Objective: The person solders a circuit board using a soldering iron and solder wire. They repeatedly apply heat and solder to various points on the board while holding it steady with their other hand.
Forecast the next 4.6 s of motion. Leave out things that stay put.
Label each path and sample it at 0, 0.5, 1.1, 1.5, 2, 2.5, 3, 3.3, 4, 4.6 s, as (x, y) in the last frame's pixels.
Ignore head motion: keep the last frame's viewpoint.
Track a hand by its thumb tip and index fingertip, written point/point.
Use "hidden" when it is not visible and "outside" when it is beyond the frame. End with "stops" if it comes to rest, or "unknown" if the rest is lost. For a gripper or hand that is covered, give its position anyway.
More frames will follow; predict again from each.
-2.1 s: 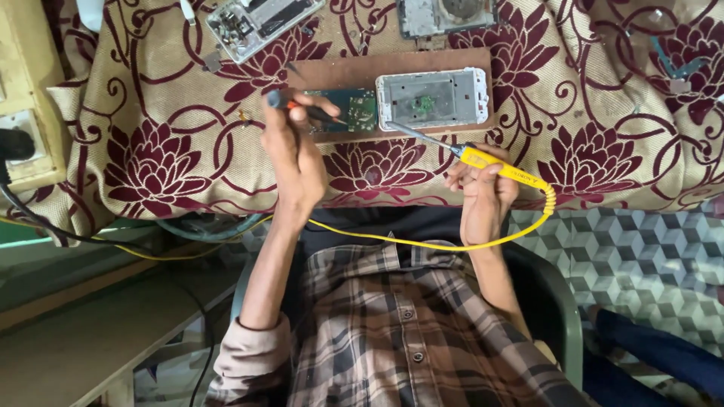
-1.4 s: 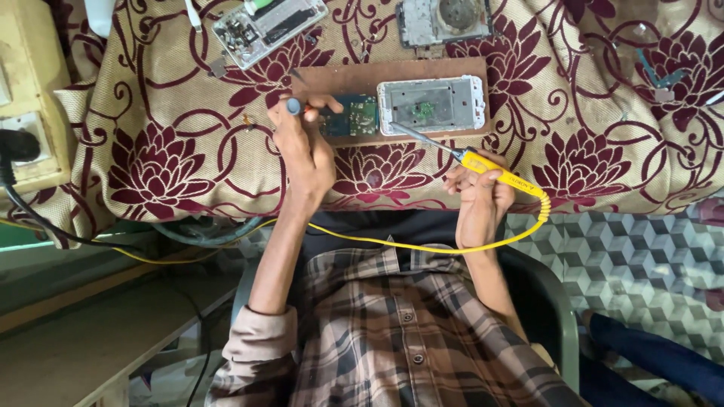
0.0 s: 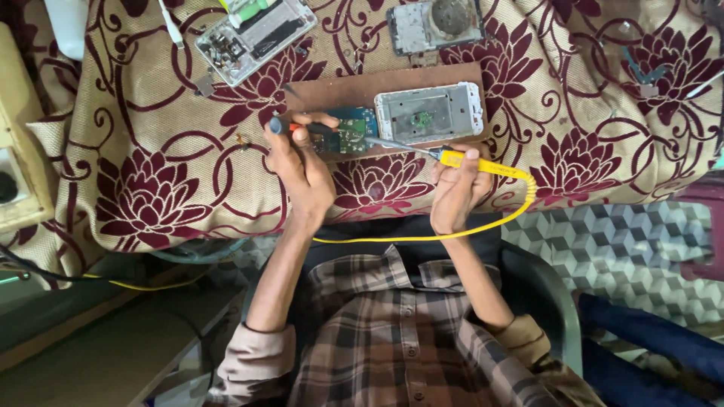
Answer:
yellow soldering iron: (454, 158) (450, 161) (423, 136) (415, 127) (439, 120) (453, 131) (451, 129) (454, 143) (441, 133) (443, 124)
orange and black screwdriver: (296, 128) (302, 131) (296, 138) (308, 150) (314, 156) (310, 149) (300, 143) (299, 142) (296, 141) (291, 146)
square green circuit board: (353, 135) (360, 138) (353, 148) (365, 155) (373, 159) (368, 156) (362, 152) (360, 151) (360, 152) (357, 157)
left hand: (295, 126)/(305, 121) (304, 131)/(314, 124) (298, 139)/(305, 134) (311, 148)/(318, 144) (316, 157)/(325, 148) (314, 149)/(322, 141) (303, 144)/(311, 135) (300, 143)/(308, 134) (297, 141)/(305, 133) (293, 150)/(298, 139)
right hand: (474, 154)/(455, 153) (462, 153)/(451, 156) (417, 131)/(426, 137) (400, 141)/(413, 135) (419, 132)/(434, 132) (447, 122)/(455, 139) (457, 118)/(457, 129) (464, 127)/(458, 145) (440, 124)/(454, 123) (467, 118)/(461, 115)

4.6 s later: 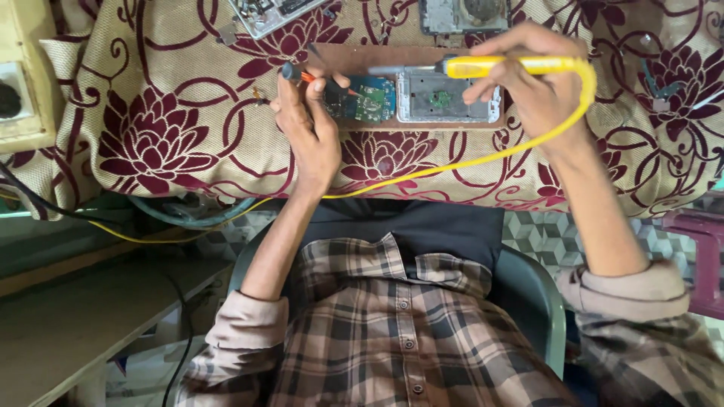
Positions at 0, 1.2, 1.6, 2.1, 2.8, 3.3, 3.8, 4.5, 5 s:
yellow soldering iron: (464, 68) (478, 116) (479, 100) (477, 56) (492, 79) (610, 40) (592, 24) (593, 21) (602, 18)
orange and black screwdriver: (309, 78) (328, 88) (327, 85) (328, 84) (338, 92) (333, 88) (334, 88) (338, 89) (340, 90)
square green circuit board: (371, 103) (384, 91) (381, 86) (384, 85) (381, 91) (395, 96) (400, 96) (400, 104) (401, 106)
left hand: (310, 82)/(317, 72) (329, 92)/(337, 90) (329, 96)/(338, 87) (328, 85)/(338, 78) (337, 91)/(346, 90) (339, 87)/(343, 91) (342, 85)/(346, 86) (346, 87)/(350, 87) (348, 88)/(354, 86)
right hand: (490, 59)/(482, 61) (505, 110)/(487, 111) (508, 84)/(492, 95) (493, 30)/(485, 47) (522, 58)/(507, 69) (650, 33)/(613, 32) (620, 4)/(587, 17) (624, 1)/(592, 16) outside/(605, 11)

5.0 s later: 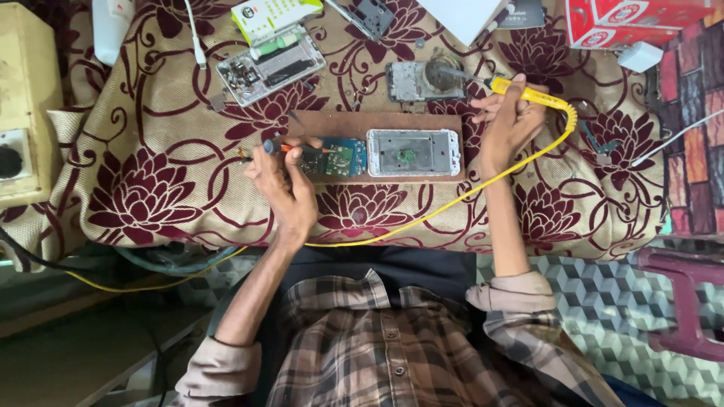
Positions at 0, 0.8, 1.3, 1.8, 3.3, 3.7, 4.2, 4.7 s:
yellow soldering iron: (505, 87) (496, 74) (508, 83) (496, 87) (499, 97) (501, 97) (508, 123) (544, 169)
orange and black screwdriver: (286, 148) (289, 147) (288, 147) (289, 146) (290, 149) (287, 151) (269, 153) (289, 75)
round metal flux tin: (443, 72) (443, 72) (443, 72) (443, 72) (436, 80) (424, 85) (334, 95) (334, 95)
left hand: (292, 146)/(298, 144) (293, 148)/(299, 146) (293, 146)/(300, 144) (295, 146)/(301, 145) (294, 149)/(298, 145) (290, 153)/(295, 146) (274, 151)/(277, 146) (306, 74)/(279, 46)
right hand: (520, 73)/(507, 81) (512, 62)/(499, 74) (525, 70)/(515, 83) (506, 75)/(496, 87) (513, 83)/(497, 89) (524, 83)/(503, 97) (534, 117)/(507, 124) (576, 170)/(548, 167)

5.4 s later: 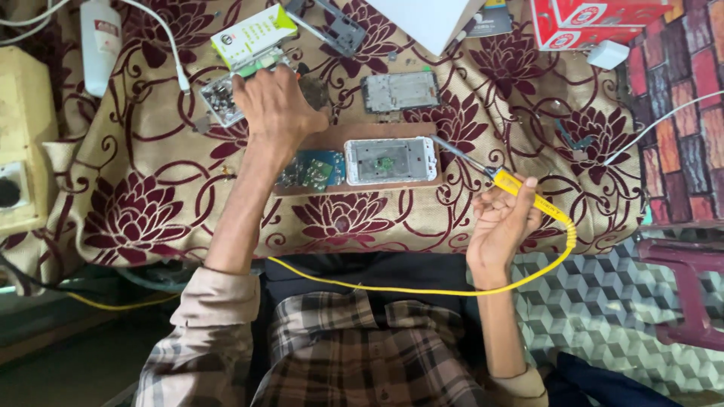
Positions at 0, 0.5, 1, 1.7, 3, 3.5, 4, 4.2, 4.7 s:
yellow soldering iron: (509, 183) (541, 190) (488, 177) (408, 193) (380, 173) (375, 150) (385, 161) (385, 166) (383, 175)
orange and black screwdriver: (320, 72) (371, 61) (258, 167) (251, 166) stops
round metal flux tin: (313, 92) (390, 90) stops
left hand: (310, 105)/(290, 95) (406, 95)/(366, 65) (231, 134)/(263, 138) (245, 167)/(258, 163) (250, 171)/(258, 168) stops
right hand: (537, 183)/(513, 181) (570, 195)/(548, 187) (513, 181)/(489, 172) (429, 185)/(407, 187) (392, 162)/(385, 175) (382, 133)/(375, 142) (395, 146)/(384, 157) (399, 148)/(385, 158) (397, 162)/(385, 168)

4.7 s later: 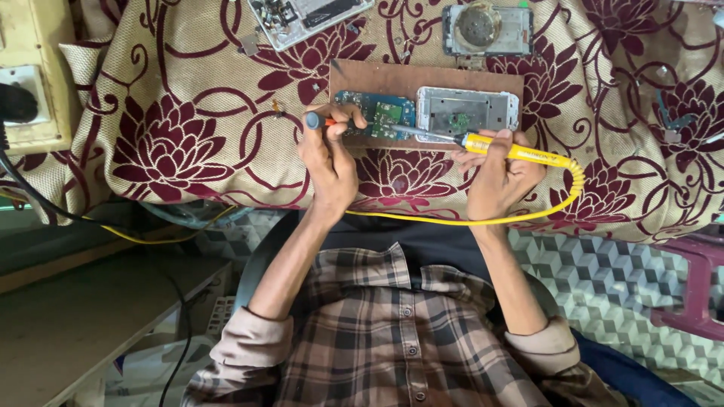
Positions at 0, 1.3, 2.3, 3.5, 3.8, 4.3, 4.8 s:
yellow soldering iron: (480, 145) (537, 177) (505, 163) (498, 155) (490, 162) (475, 167) (520, 163)
orange and black screwdriver: (330, 122) (335, 122) (341, 120) (346, 122) (345, 119) stops
square green circuit board: (387, 120) (402, 119) (416, 122) (409, 120) (406, 121) stops
left hand: (334, 119)/(341, 120) (340, 121)/(348, 116) (346, 121)/(354, 116) (352, 121)/(359, 118) (347, 117)/(358, 113) stops
right hand: (504, 132)/(482, 137) (558, 170)/(534, 185) (530, 154)/(505, 157) (519, 138)/(503, 155) (505, 142)/(498, 160) (491, 142)/(488, 172) (549, 146)/(526, 158)

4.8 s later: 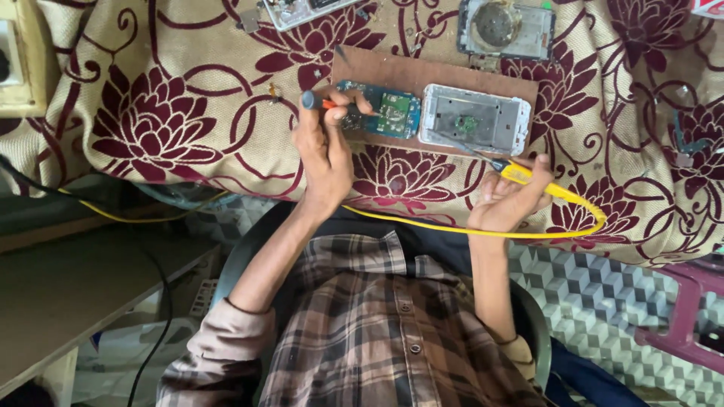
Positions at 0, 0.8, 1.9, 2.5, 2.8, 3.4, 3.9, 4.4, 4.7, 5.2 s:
yellow soldering iron: (517, 173) (499, 164) (480, 153) (550, 197) (579, 213) (566, 201) (578, 194) (579, 192) (585, 193) (567, 215)
orange and black screwdriver: (329, 104) (332, 102) (333, 105) (337, 112) (393, 130) (442, 120) (440, 123) (452, 133) (453, 178) (458, 155)
small green circuit piece: (466, 124) (466, 124) (466, 124) (466, 124) (466, 124) (466, 124) (466, 139) (469, 139) (470, 135) (472, 144)
left hand: (333, 103)/(344, 99) (338, 98)/(347, 96) (338, 103)/(347, 98) (339, 110)/(345, 104) (394, 127)/(400, 120) (437, 122)/(452, 112) (436, 122)/(453, 115) (444, 136)/(463, 132) (466, 167)/(475, 180) (452, 156)/(475, 150)
right hand: (549, 158)/(524, 168) (531, 151)/(502, 158) (508, 135)/(498, 147) (578, 200)/(543, 191) (607, 231)/(585, 205) (587, 221)/(570, 196) (600, 215)/(592, 192) (598, 210)/(588, 183) (605, 211)/(590, 185) (598, 225)/(585, 214)

